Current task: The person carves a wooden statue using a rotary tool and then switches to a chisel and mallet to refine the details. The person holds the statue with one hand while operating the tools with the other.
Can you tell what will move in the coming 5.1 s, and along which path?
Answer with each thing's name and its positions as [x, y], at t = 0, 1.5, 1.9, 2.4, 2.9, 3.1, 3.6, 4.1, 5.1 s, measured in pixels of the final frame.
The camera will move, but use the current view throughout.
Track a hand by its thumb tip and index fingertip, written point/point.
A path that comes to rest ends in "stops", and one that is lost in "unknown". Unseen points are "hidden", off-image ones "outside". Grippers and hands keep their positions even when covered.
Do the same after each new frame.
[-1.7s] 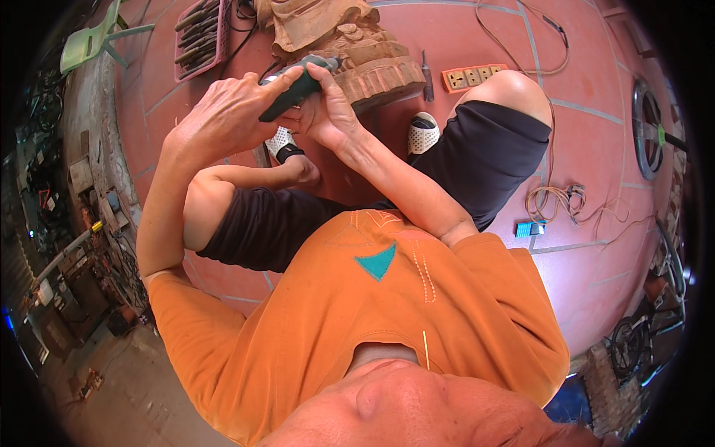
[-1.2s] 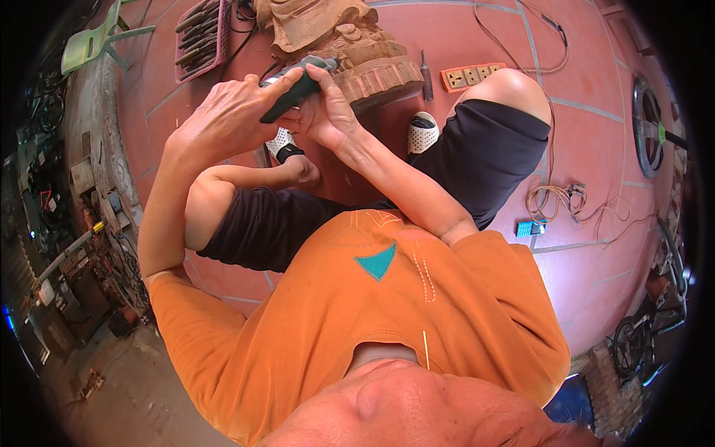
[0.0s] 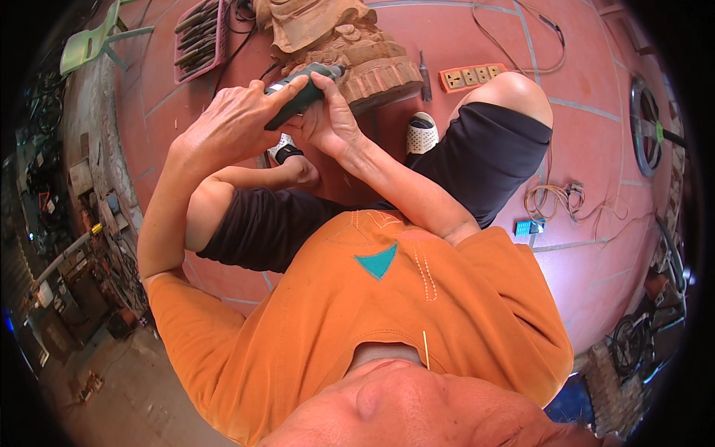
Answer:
dark green rotary tool: [301, 95] [295, 80] [299, 86] [293, 92] [269, 87] [272, 86] [279, 83] [282, 88] [284, 94]
left hand: [266, 126]/[308, 74] [256, 107]/[306, 58] [271, 127]/[301, 67] [258, 125]/[293, 71] [235, 119]/[269, 67] [237, 116]/[273, 66] [243, 115]/[281, 63] [243, 120]/[284, 69] [243, 125]/[287, 76]
right hand: [318, 72]/[287, 81] [313, 59]/[279, 69] [322, 59]/[288, 70] [313, 66]/[294, 73] [287, 63]/[274, 70] [289, 62]/[277, 71] [297, 60]/[283, 68] [298, 63]/[284, 70] [302, 70]/[287, 76]

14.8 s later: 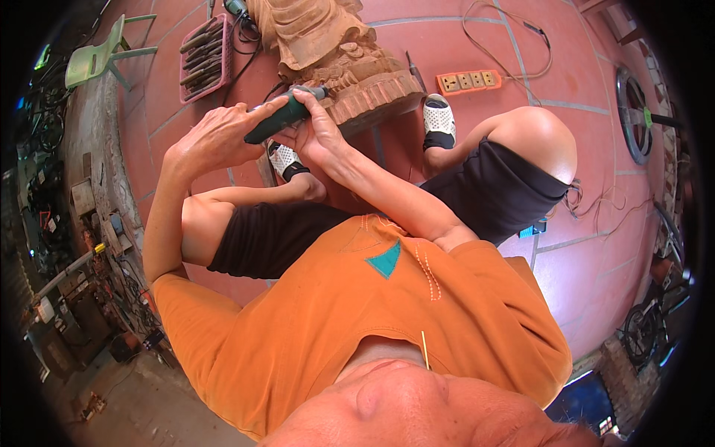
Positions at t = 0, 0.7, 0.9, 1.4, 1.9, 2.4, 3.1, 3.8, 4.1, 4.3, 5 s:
left hand: [251, 147]/[286, 95] [254, 148]/[289, 95] [257, 150]/[290, 97] [264, 153]/[289, 97] [258, 148]/[286, 93] [259, 144]/[286, 86] [261, 145]/[287, 87] [268, 147]/[286, 89] stops
right hand: [298, 90]/[284, 98] [304, 91]/[289, 100] [304, 90]/[289, 97] [308, 88]/[290, 96] [306, 85]/[290, 90] [307, 80]/[294, 85] [305, 82]/[293, 86] [305, 85]/[291, 90] stops

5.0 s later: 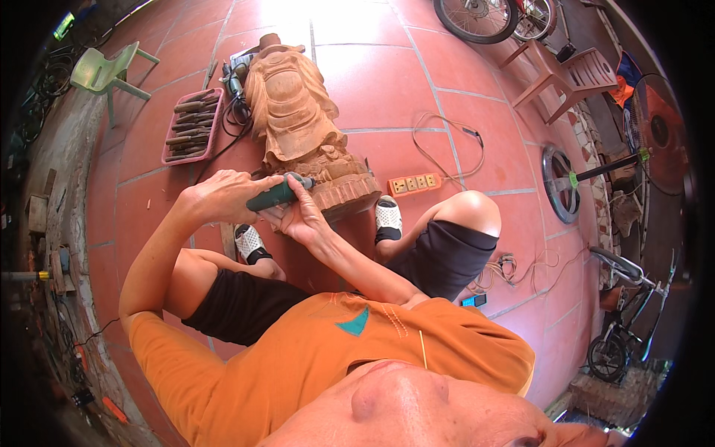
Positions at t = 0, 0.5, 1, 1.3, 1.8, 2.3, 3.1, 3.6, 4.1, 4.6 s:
dark green rotary tool: [278, 193] [277, 195] [269, 199] [270, 196] [271, 194] [272, 198] [266, 198] [252, 194] [262, 185] [261, 184]
left hand: [256, 221]/[280, 176] [252, 219]/[279, 176] [237, 223]/[270, 181] [239, 219]/[272, 176] [241, 217]/[275, 175] [241, 222]/[274, 180] [235, 222]/[270, 180] [229, 224]/[249, 174] [237, 211]/[259, 165] [236, 209]/[258, 166]
right hand: [292, 175]/[278, 179] [290, 177]/[277, 179] [279, 182]/[267, 186] [278, 178]/[265, 182] [279, 177]/[268, 181] [280, 181]/[266, 185] [276, 182]/[264, 186] [250, 186]/[241, 187] [260, 177]/[249, 178] [260, 177]/[250, 178]

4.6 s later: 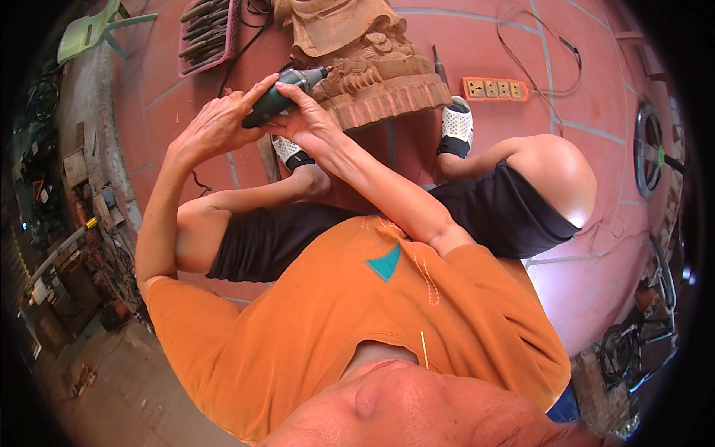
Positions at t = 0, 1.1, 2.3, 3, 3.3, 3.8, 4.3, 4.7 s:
dark green rotary tool: [280, 96] [209, 129] [227, 162] [222, 144] [221, 149] [221, 149] hidden hidden
long wooden mallet stick: [269, 161] [269, 161] [269, 161] [269, 161] [269, 161] [258, 143] [213, 132] [171, 92]
left hand: [254, 129]/[275, 72] [222, 158]/[208, 128] [249, 163]/[221, 166] [254, 169]/[230, 164] [262, 170]/[242, 161] [252, 171]/[235, 159] [218, 149]/[208, 127] [185, 89]/[190, 52]
right hand: [280, 86]/[271, 84] [247, 130]/[243, 120] outside/[213, 446] outside outside outside outside [496, 173]/[532, 161]

